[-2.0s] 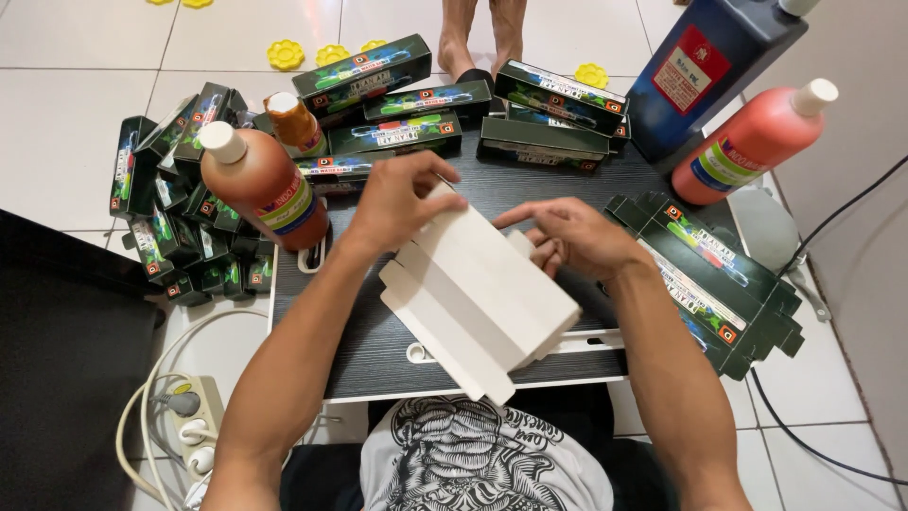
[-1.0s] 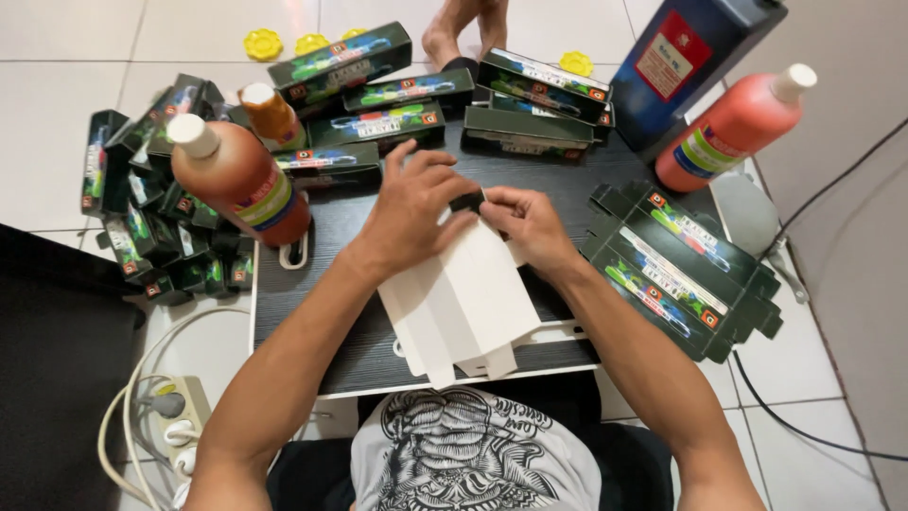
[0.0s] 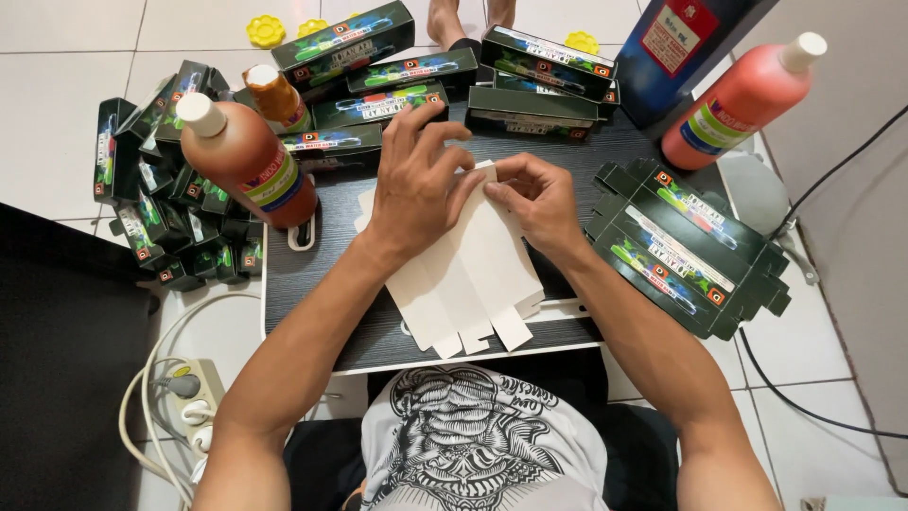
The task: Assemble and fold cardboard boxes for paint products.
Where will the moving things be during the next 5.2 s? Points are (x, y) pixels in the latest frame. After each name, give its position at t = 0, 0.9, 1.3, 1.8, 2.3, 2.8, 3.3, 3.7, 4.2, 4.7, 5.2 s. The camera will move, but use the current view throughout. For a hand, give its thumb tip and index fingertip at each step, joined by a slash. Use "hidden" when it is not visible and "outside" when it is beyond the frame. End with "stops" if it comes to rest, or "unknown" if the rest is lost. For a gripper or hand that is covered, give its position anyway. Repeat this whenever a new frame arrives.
dark green printed carton with white inside: (460, 264) (472, 245) (489, 257) (473, 256) (478, 258) (473, 254) (470, 262) (477, 259) (482, 252) stops
left hand: (486, 168)/(466, 170) (467, 175)/(442, 102) (497, 220)/(482, 182) (464, 185)/(468, 173) (477, 208)/(484, 158) (478, 183)/(465, 167) (474, 191)/(464, 190) (475, 185)/(463, 186) (477, 171)/(482, 143) (476, 163)/(479, 133) (486, 172)/(483, 177)
right hand: (484, 186)/(485, 171) (506, 160)/(508, 153) (505, 169)/(507, 148) (494, 180)/(493, 157) (494, 172)/(488, 155) (485, 185)/(500, 155) (480, 190)/(494, 143) (482, 189)/(504, 147) (489, 181)/(512, 125) (489, 183)/(498, 168) (494, 178)/(492, 165)

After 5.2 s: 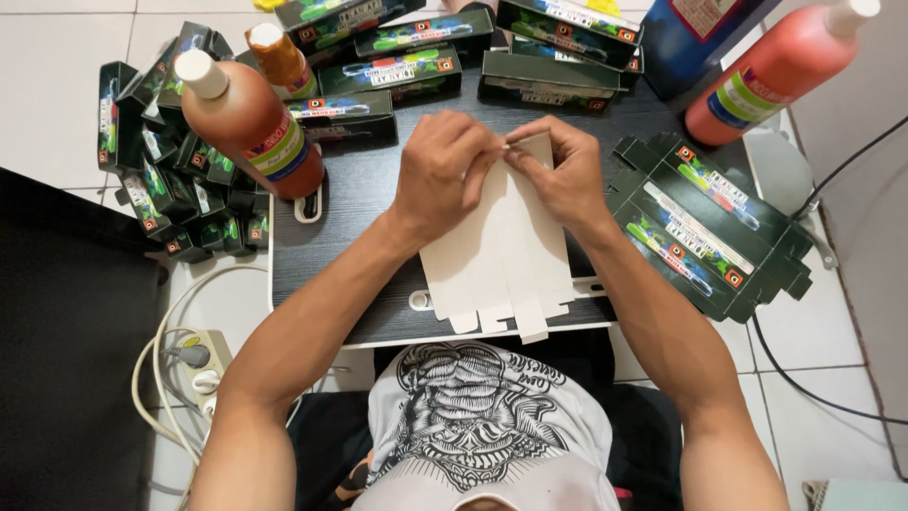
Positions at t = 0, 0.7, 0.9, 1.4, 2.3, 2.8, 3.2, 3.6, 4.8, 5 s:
left hand: (503, 143)/(499, 149) (499, 143)/(498, 143) (491, 131)/(489, 130) (496, 131)/(494, 128) (485, 146)/(487, 133) (487, 156)/(470, 159) (474, 131)/(469, 112) (488, 150)/(481, 145) (478, 147)/(463, 154) (477, 141)/(466, 117)
right hand: (509, 151)/(508, 137) (514, 146)/(515, 138) (506, 152)/(507, 145) (500, 166)/(507, 148) (523, 141)/(540, 129) (516, 146)/(532, 129) (516, 142)/(531, 120) (524, 136)/(539, 113) (521, 138)/(535, 123) (525, 133)/(541, 121)

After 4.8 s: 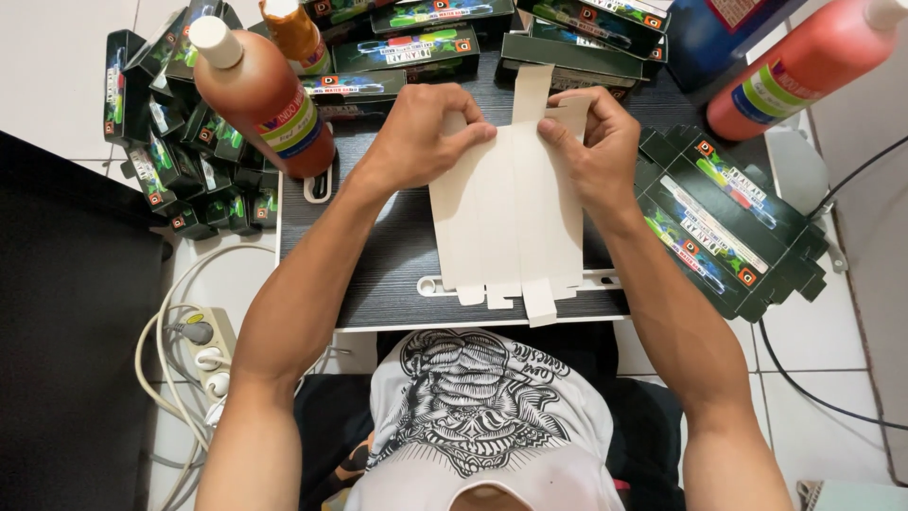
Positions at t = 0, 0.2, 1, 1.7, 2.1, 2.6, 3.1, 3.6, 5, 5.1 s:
dark green printed carton with white inside: (508, 207) (509, 199) (514, 188) (511, 188) (508, 185) (500, 189) (496, 191) (491, 187) (484, 183) (483, 190)
left hand: (494, 129)/(478, 135) (493, 122)/(483, 96) (499, 122)/(486, 103) (488, 100)/(468, 119) (480, 104)/(479, 91) (485, 107)/(466, 76) (485, 117)/(482, 80) (479, 99)/(474, 74) (476, 107)/(460, 72) (476, 119)/(456, 79)
right hand: (539, 121)/(554, 106) (543, 116)/(560, 104) (561, 105)/(575, 96) (558, 105)/(574, 95) (557, 105)/(572, 96) (544, 113)/(562, 101) (533, 121)/(551, 111) (530, 122)/(543, 107) (514, 123)/(531, 112) (515, 129)/(531, 116)

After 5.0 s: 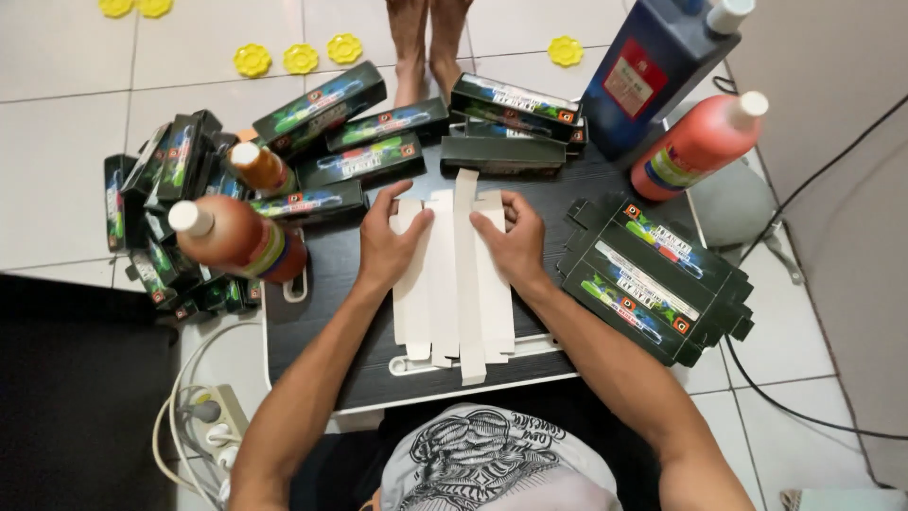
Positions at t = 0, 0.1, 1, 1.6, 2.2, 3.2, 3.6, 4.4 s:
dark green printed carton with white inside: (453, 278) (452, 284) (467, 256) (480, 267) (475, 265) (469, 286) (467, 287) (459, 299)
left hand: (428, 210)/(407, 178) (432, 218)/(405, 183) (422, 225)/(435, 209) (454, 255)/(452, 227) (492, 268)/(433, 197) (487, 317)/(450, 283) (476, 312)/(447, 274) (467, 320)/(443, 290)
right hand: (470, 214)/(487, 196) (472, 221)/(487, 201) (489, 186)/(506, 175) (486, 208)/(505, 189) (469, 203)/(470, 201) (474, 278)/(465, 269) (476, 282)/(474, 288) (465, 301)/(458, 308)

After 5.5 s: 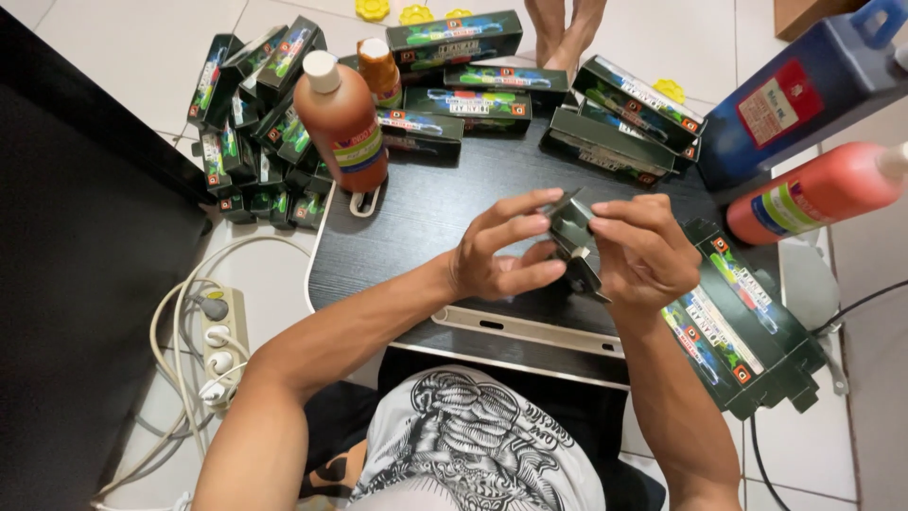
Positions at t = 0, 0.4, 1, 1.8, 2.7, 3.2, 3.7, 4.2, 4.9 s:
dark green printed carton with white inside: (576, 238) (583, 233) (587, 171) (612, 150) (604, 147) (603, 147) (593, 150) (581, 150) (573, 147)
left hand: (553, 246)/(573, 272) (561, 267)/(574, 240) (556, 219)/(560, 205) (566, 208)/(570, 217) (561, 214)/(576, 216) (554, 226)/(574, 222) (554, 208)/(554, 201) (553, 227)/(556, 195) (553, 221)/(551, 190)
right hand: (590, 214)/(586, 227) (596, 233)/(591, 249) (572, 240)/(579, 235) (592, 214)/(606, 206) (573, 218)/(577, 216) (566, 217)/(578, 220) (582, 210)/(576, 222) (594, 210)/(572, 225) (578, 205)/(572, 223)

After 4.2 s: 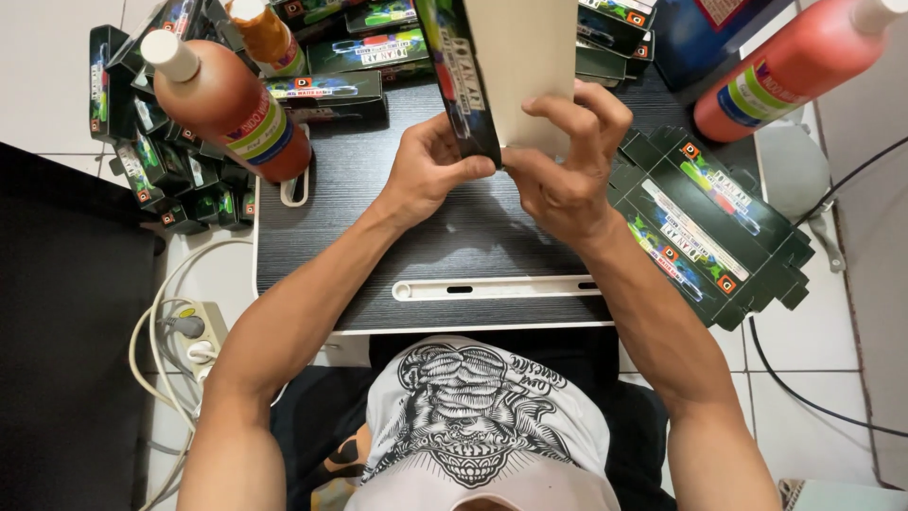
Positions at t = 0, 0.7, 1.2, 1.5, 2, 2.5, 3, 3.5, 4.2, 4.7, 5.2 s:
dark green printed carton with white inside: (499, 68) (493, 67) (498, 58) (504, 56) (454, 62) (444, 144) (519, 151) (531, 110) (503, 120) (511, 146) (505, 182)
left hand: (491, 166)/(490, 128) (492, 158)/(485, 123) (505, 156)/(490, 122) (511, 151)/(495, 121) (467, 131)/(451, 101) (484, 175)/(459, 117) (465, 170)/(457, 95) (509, 190)/(497, 187) (511, 196)/(491, 199) (518, 209)/(494, 202) (518, 202)/(499, 197)
right hand: (524, 138)/(506, 161) (509, 136)/(508, 157) (490, 147)/(505, 159) (489, 153)/(507, 161) (498, 136)/(503, 148) (481, 196)/(504, 135) (539, 191)/(533, 159) (532, 187)/(534, 181) (519, 192)/(526, 193) (511, 201)/(520, 203) (512, 193)/(522, 210)

